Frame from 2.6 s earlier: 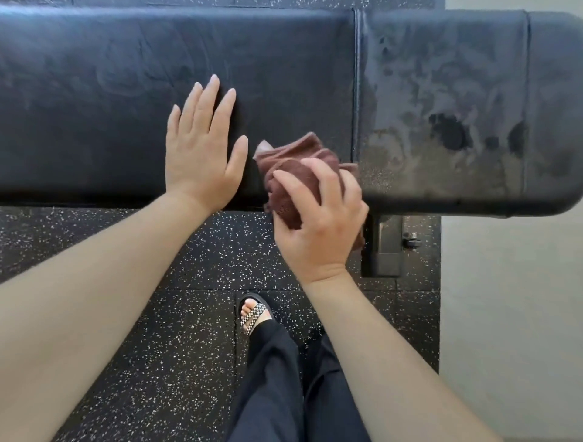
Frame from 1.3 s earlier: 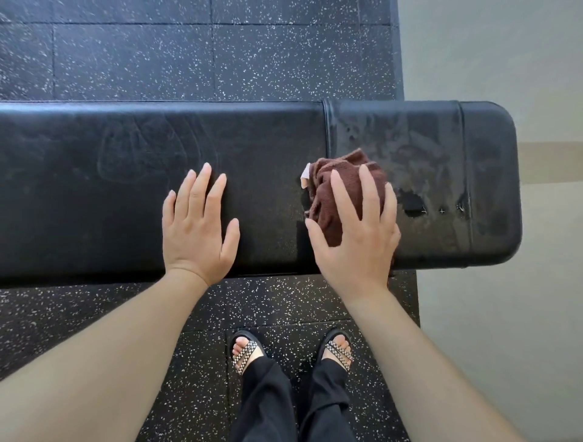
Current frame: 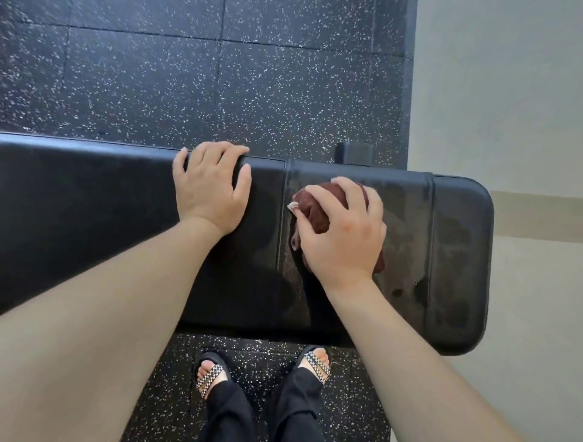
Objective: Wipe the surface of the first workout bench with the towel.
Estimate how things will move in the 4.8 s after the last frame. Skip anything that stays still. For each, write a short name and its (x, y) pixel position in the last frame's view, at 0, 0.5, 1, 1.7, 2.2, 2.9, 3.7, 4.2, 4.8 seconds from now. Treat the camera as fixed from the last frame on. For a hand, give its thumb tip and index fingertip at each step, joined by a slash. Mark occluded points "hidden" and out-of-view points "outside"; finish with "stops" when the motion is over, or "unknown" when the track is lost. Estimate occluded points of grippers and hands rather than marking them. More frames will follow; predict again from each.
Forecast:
brown towel: (332, 219) (324, 177) (333, 177) (423, 201) (440, 204) (476, 216) (479, 295) (472, 292) (403, 281)
left hand: (244, 164)/(242, 150) (243, 167)/(242, 156) (243, 168)/(242, 155) (357, 165)/(355, 166) (360, 168)/(357, 165) (359, 167)/(356, 165) (360, 166)/(354, 163) (350, 258)/(344, 216) (333, 266)/(338, 229)
right hand: (300, 207)/(310, 192) (288, 162)/(300, 149) (293, 155)/(306, 150) (388, 195)/(399, 182) (409, 196)/(417, 183) (447, 199)/(458, 185) (447, 284)/(469, 263) (443, 282)/(458, 263) (369, 276)/(382, 255)

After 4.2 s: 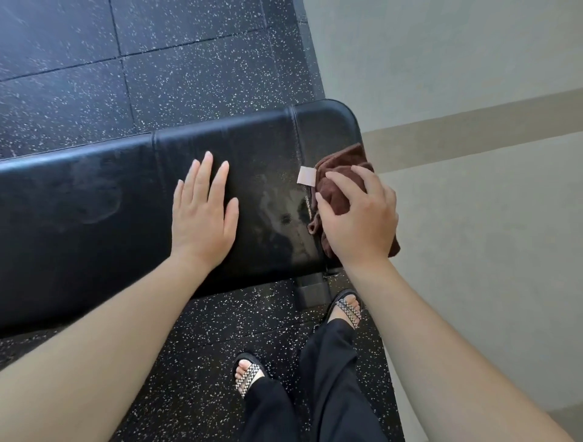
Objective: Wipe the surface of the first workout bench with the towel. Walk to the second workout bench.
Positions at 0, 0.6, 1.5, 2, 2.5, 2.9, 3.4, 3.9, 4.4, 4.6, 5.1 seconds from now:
brown towel: (348, 196) (280, 203) (270, 266) outside hidden hidden hidden hidden hidden hidden hidden
left hand: (233, 200)/(222, 165) (220, 212)/(217, 177) (165, 288)/(169, 249) outside/(70, 382) unknown
right hand: (321, 194)/(329, 174) (248, 208)/(255, 186) (250, 276)/(253, 254) (260, 427)/(275, 381) unknown

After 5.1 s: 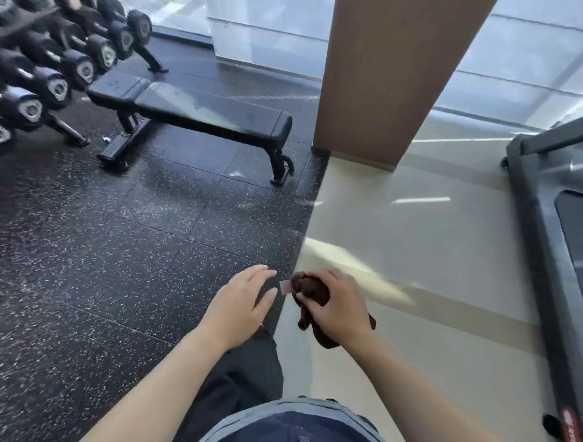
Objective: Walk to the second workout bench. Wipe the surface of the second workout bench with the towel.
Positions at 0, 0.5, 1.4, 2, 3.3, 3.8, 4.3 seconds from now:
brown towel: (322, 304) (261, 152) (251, 66) (247, 61) (282, 118) (269, 131) (268, 127)
left hand: (274, 290)/(276, 269) (224, 135)/(228, 133) (219, 57)/(221, 58) (220, 39)/(227, 41) (264, 118)/(269, 115) (259, 121)/(263, 117) (252, 120)/(256, 116)
right hand: (299, 295)/(303, 275) (245, 144)/(250, 137) (238, 59)/(242, 60) (239, 55)/(247, 55) (277, 107)/(282, 107) (263, 127)/(268, 125) (261, 120)/(266, 119)

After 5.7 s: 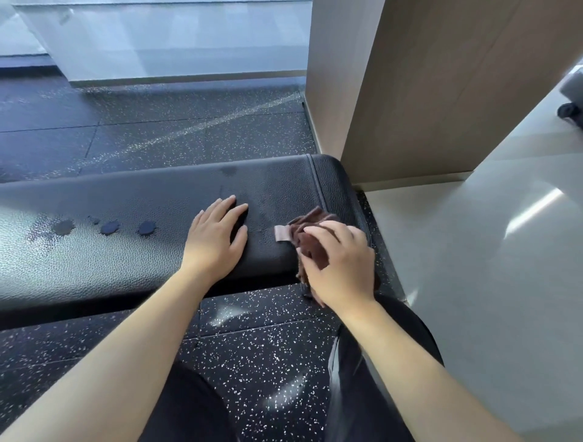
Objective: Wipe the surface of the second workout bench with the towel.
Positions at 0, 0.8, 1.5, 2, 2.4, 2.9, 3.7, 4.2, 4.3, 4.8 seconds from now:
brown towel: (323, 253) (270, 219) (262, 205) (263, 192) (260, 191) (278, 163) (201, 173) (230, 163) (199, 170) (218, 169)
left hand: (242, 225)/(243, 204) (209, 231)/(210, 209) (208, 214)/(208, 193) (213, 187)/(211, 172) (213, 188)/(211, 177) (212, 189)/(209, 177) (151, 182)/(141, 173) (149, 190)/(140, 177) stops
right hand: (304, 250)/(309, 232) (237, 199)/(245, 190) (231, 189)/(238, 172) (235, 192)/(243, 180) (239, 195)/(246, 179) (257, 155)/(261, 145) (175, 168)/(183, 159) (207, 157)/(215, 152) (175, 168)/(181, 158) (200, 168)/(208, 159)

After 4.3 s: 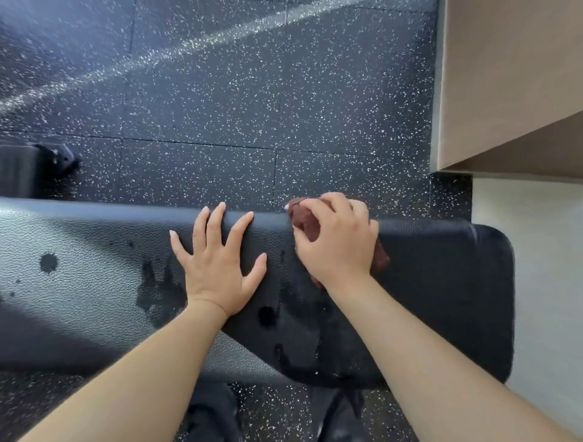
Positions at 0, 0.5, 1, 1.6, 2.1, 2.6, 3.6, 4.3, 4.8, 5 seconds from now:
brown towel: (328, 239) (353, 246) (326, 341) (315, 367) (284, 358) (268, 346) (286, 273) (296, 248) (296, 235) (292, 239)
left hand: (261, 254)/(246, 218) (261, 254)/(247, 217) (257, 261)/(248, 221) (266, 344)/(260, 296) (194, 337)/(209, 299) (193, 336)/(209, 299) (197, 310)/(212, 272) (217, 242)/(223, 209) stops
right hand: (296, 228)/(304, 210) (329, 237)/(339, 216) (300, 347)/(309, 325) (290, 372)/(298, 353) (258, 360)/(270, 342) (242, 347)/(253, 322) (261, 260)/(273, 241) (265, 230)/(278, 213) (264, 211)/(275, 203) (264, 220)/(273, 209)

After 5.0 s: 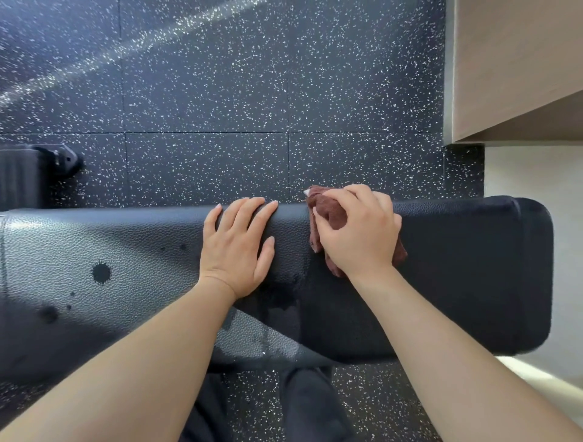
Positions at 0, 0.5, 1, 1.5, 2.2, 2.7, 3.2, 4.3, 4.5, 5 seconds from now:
brown towel: (346, 228) (273, 234) (268, 226) (283, 227) (222, 240) (197, 243) (195, 239) (269, 327) (267, 329) (259, 332)
left hand: (269, 238)/(268, 204) (192, 229)/(183, 203) (188, 231)/(184, 206) (188, 232)/(185, 208) (119, 226)/(121, 208) (117, 225)/(122, 207) (116, 225)/(122, 206) (173, 291)/(140, 250) stops
right hand: (317, 211)/(323, 199) (241, 221)/(248, 206) (237, 213)/(245, 198) (249, 202)/(260, 193) (188, 235)/(199, 216) (171, 243)/(177, 226) (165, 232)/(183, 215) (252, 309)/(268, 291) (237, 322)/(263, 295) (233, 328)/(258, 304)

